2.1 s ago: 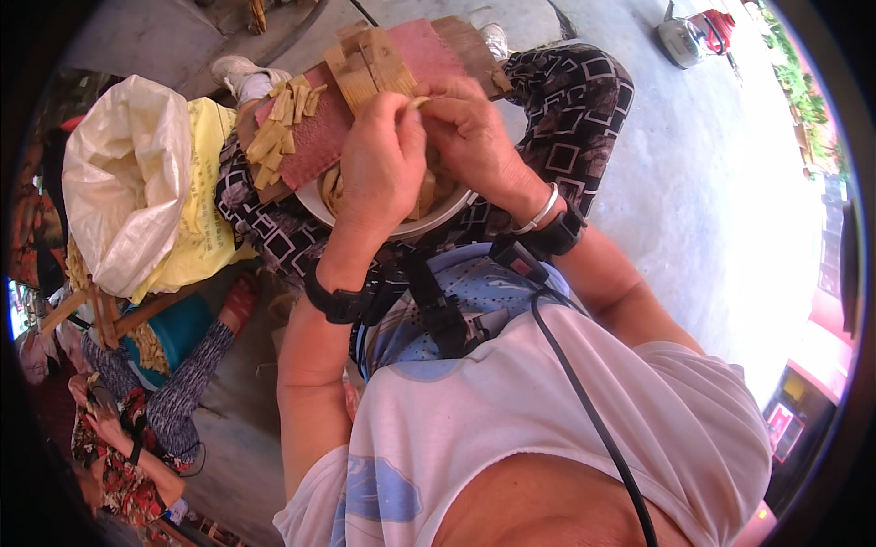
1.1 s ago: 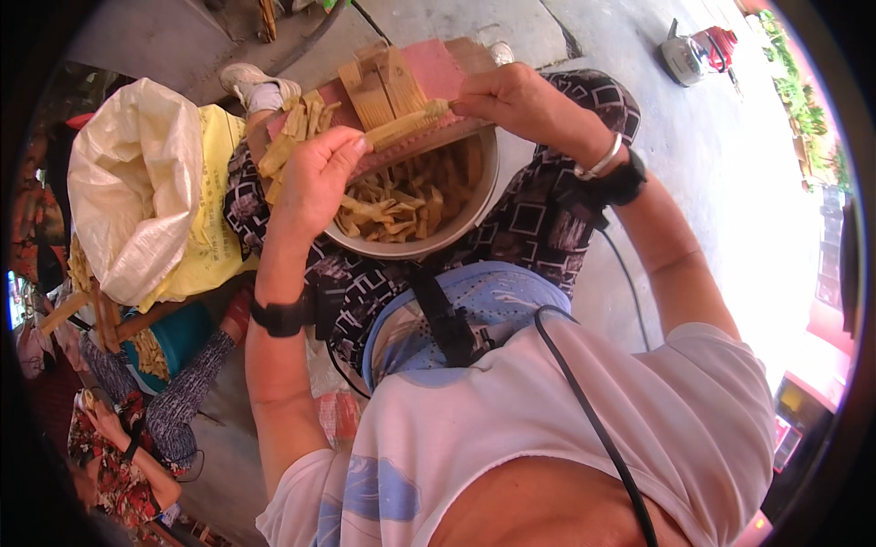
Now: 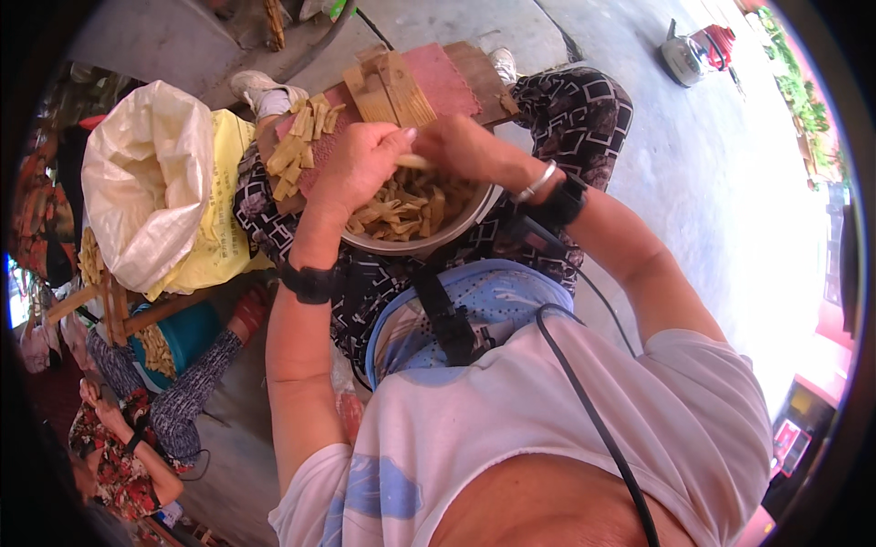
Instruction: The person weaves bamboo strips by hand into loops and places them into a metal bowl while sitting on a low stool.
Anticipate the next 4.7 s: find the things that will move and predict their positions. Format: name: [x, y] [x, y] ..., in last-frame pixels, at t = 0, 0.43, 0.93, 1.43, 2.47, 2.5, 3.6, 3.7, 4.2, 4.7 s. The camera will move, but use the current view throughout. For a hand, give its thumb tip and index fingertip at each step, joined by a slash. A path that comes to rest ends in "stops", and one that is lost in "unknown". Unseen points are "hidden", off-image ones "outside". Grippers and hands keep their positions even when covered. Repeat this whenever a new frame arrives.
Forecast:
pale yellow bamboo strip: [412, 161] [417, 121] [439, 154] [445, 144] [390, 115] [392, 117] [435, 126] [438, 134] [435, 132] [412, 142]
left hand: [415, 137]/[407, 157] [426, 148]/[441, 144] [435, 170]/[434, 144] [424, 161]/[435, 173] [372, 116]/[374, 117] [372, 117]/[373, 118] [426, 150]/[429, 134] [420, 149]/[425, 124] [430, 149]/[437, 164] [399, 151]/[398, 141]
right hand: [419, 144]/[425, 145] [425, 120]/[424, 129] [437, 148]/[416, 153] [447, 134]/[448, 119] [422, 104]/[419, 99] [422, 106]/[419, 101] [437, 131]/[446, 131] [431, 139]/[424, 152] [444, 115]/[441, 108] [430, 140]/[429, 139]

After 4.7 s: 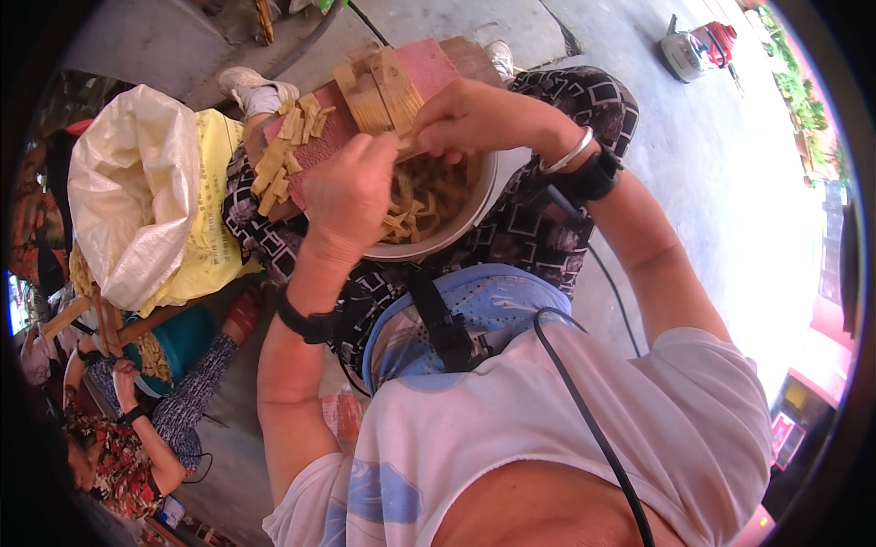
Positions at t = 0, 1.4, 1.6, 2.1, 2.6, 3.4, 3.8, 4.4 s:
pale yellow bamboo strip: [407, 142] [440, 127] [414, 115] [427, 148] [437, 141] [394, 117] [383, 103] [401, 141]
left hand: [392, 153]/[391, 141] [400, 125]/[417, 137] [428, 146]/[432, 138] [419, 162]/[421, 137] [430, 172]/[442, 183] [369, 136]/[368, 139] [363, 118]/[366, 121] [388, 140]/[379, 153]
right hand: [425, 141]/[424, 138] [411, 136]/[397, 155] [422, 125]/[431, 122] [426, 138]/[403, 155] [444, 120]/[446, 114] [441, 70]/[436, 77] [415, 88]/[410, 85] [416, 116]/[414, 105]

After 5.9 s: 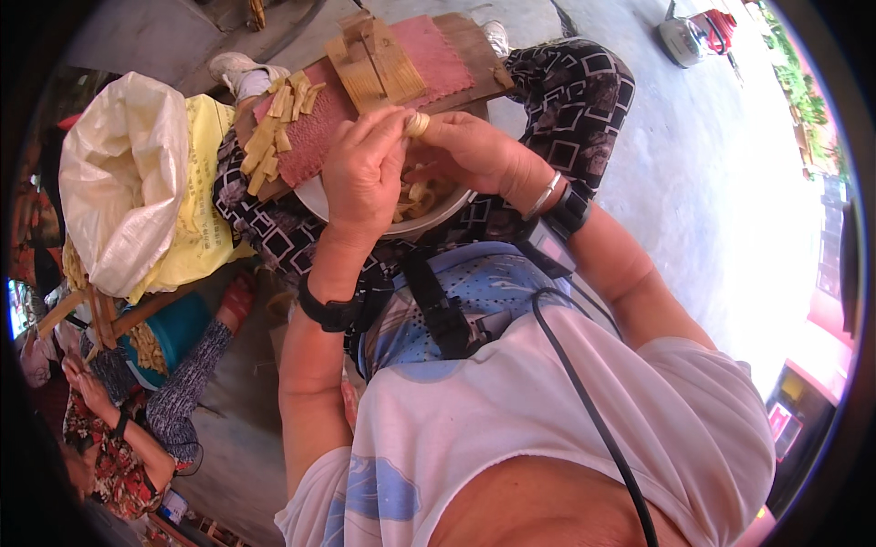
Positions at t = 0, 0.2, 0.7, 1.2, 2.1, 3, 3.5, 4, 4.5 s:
pale yellow bamboo strip: [416, 124] [420, 132] [414, 131] [420, 119] [419, 162] [388, 179] [416, 144] [409, 156] [406, 163]
left hand: [404, 139]/[408, 107] [421, 148]/[421, 115] [410, 155]/[423, 160] [414, 142]/[424, 141] [404, 177]/[396, 173] [374, 132]/[392, 130] [405, 173]/[397, 177] [402, 159]/[401, 148] [382, 168]/[381, 153]
right hand: [409, 126]/[401, 142] [413, 139]/[404, 148] [437, 74]/[431, 68] [423, 127]/[410, 113] [447, 162]/[439, 150] [428, 225]/[404, 212] [414, 156]/[413, 153] [415, 160]/[409, 162] [421, 167]/[407, 172]

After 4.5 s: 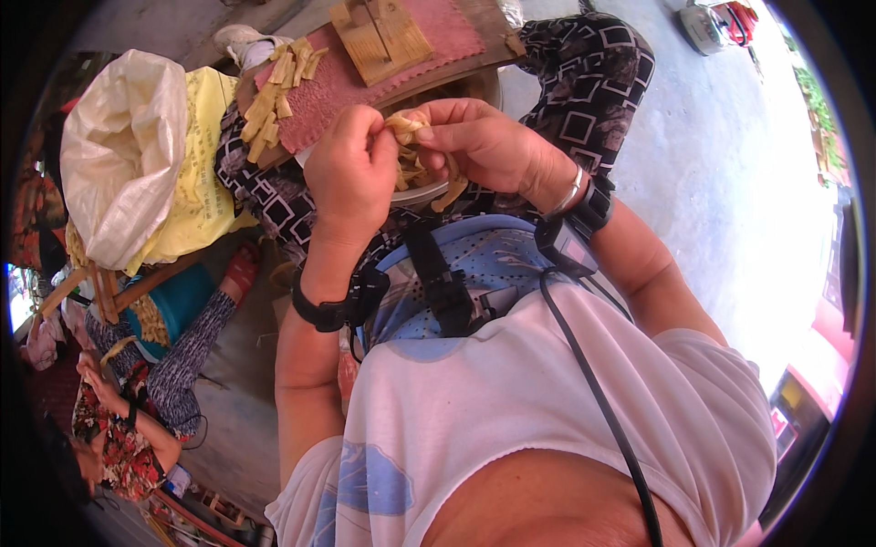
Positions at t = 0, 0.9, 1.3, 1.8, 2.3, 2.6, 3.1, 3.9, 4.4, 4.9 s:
pale yellow bamboo strip: [407, 127] [399, 120] [414, 99] [383, 42] [404, 68] [404, 48] [392, 45] hidden hidden hidden
left hand: [382, 133]/[380, 117] [353, 139]/[343, 116] [398, 114]/[393, 104] [359, 54]/[363, 50] [373, 91]/[368, 81] [384, 51]/[390, 53] [369, 52]/[374, 49] [275, 81]/[253, 62] [343, 129]/[342, 119] [331, 241]/[323, 249]
right hand: [421, 130]/[407, 136] [460, 97]/[453, 84] [446, 89]/[437, 77] [430, 22]/[428, 17] [446, 43]/[451, 39] [432, 44]/[423, 35] [424, 32]/[418, 26] [445, 111]/[440, 114] [390, 179]/[396, 166] [500, 227]/[495, 229]

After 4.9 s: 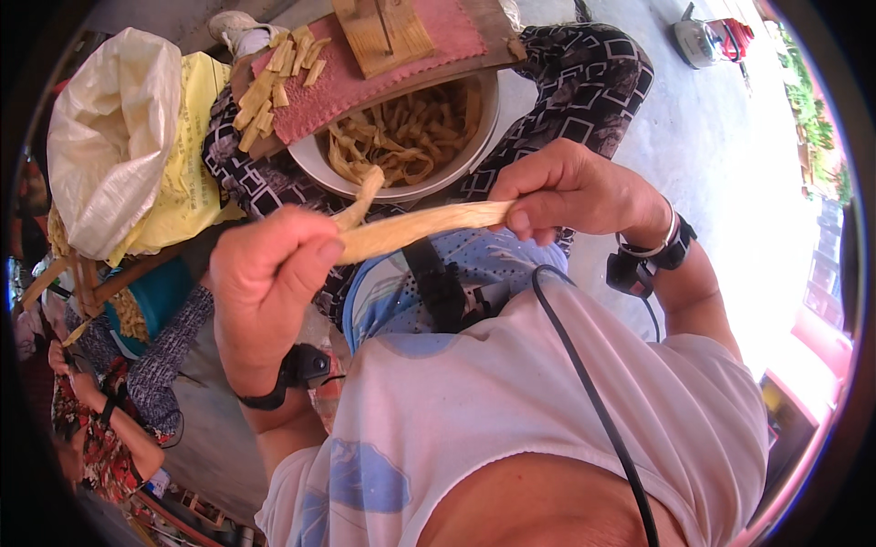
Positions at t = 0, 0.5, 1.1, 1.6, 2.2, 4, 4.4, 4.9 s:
pale yellow bamboo strip: [411, 227] [457, 172] [441, 39] [439, 96] [407, 111] [379, 43] [370, 47] [383, 115]
left hand: [337, 238]/[326, 247] [460, 140]/[458, 142] [443, 73]/[457, 67] [446, 111]/[447, 77] [391, 136]/[391, 134] [362, 57]/[368, 61] [342, 48]/[340, 51] [387, 52]/[394, 75]
right hand: [505, 230]/[497, 230] [456, 156]/[463, 163] [436, 50]/[453, 51] [431, 98]/[418, 110] [449, 95]/[450, 60] [425, 36]/[415, 32] [423, 34]/[420, 31] [397, 102]/[399, 112]

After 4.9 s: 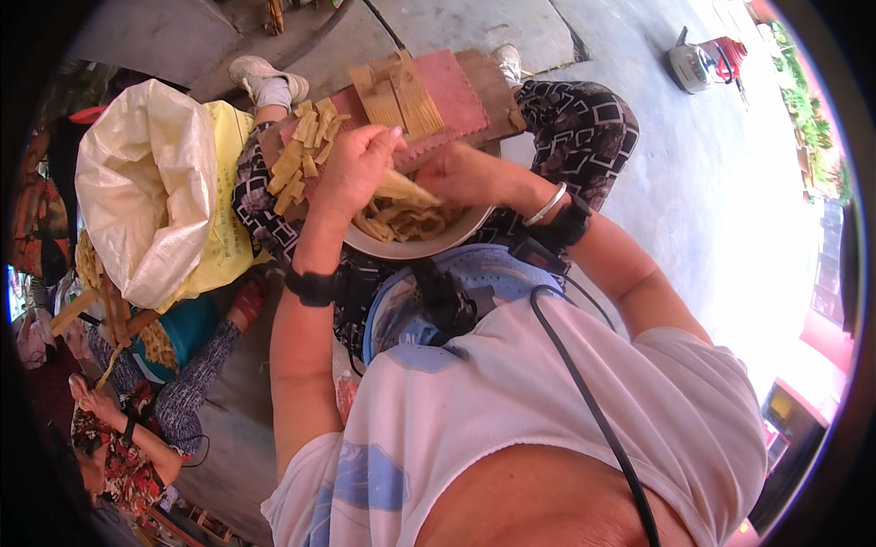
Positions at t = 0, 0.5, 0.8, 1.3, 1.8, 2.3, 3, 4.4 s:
pale yellow bamboo strip: [404, 189] [426, 131] [434, 150] [449, 126] [437, 155] [416, 151] [430, 137] [423, 164]
left hand: [406, 132]/[412, 149] [431, 163]/[437, 159] [426, 163]/[429, 136] [439, 139]/[436, 141] [422, 170]/[435, 185] [400, 176]/[400, 169] [422, 155]/[424, 145] [413, 154]/[424, 163]
right hand: [416, 179]/[417, 186] [437, 133]/[444, 135] [431, 150]/[419, 159] [454, 143]/[450, 134] [451, 141]/[455, 134] [446, 141]/[437, 117] [448, 154]/[446, 127] [437, 151]/[428, 150]

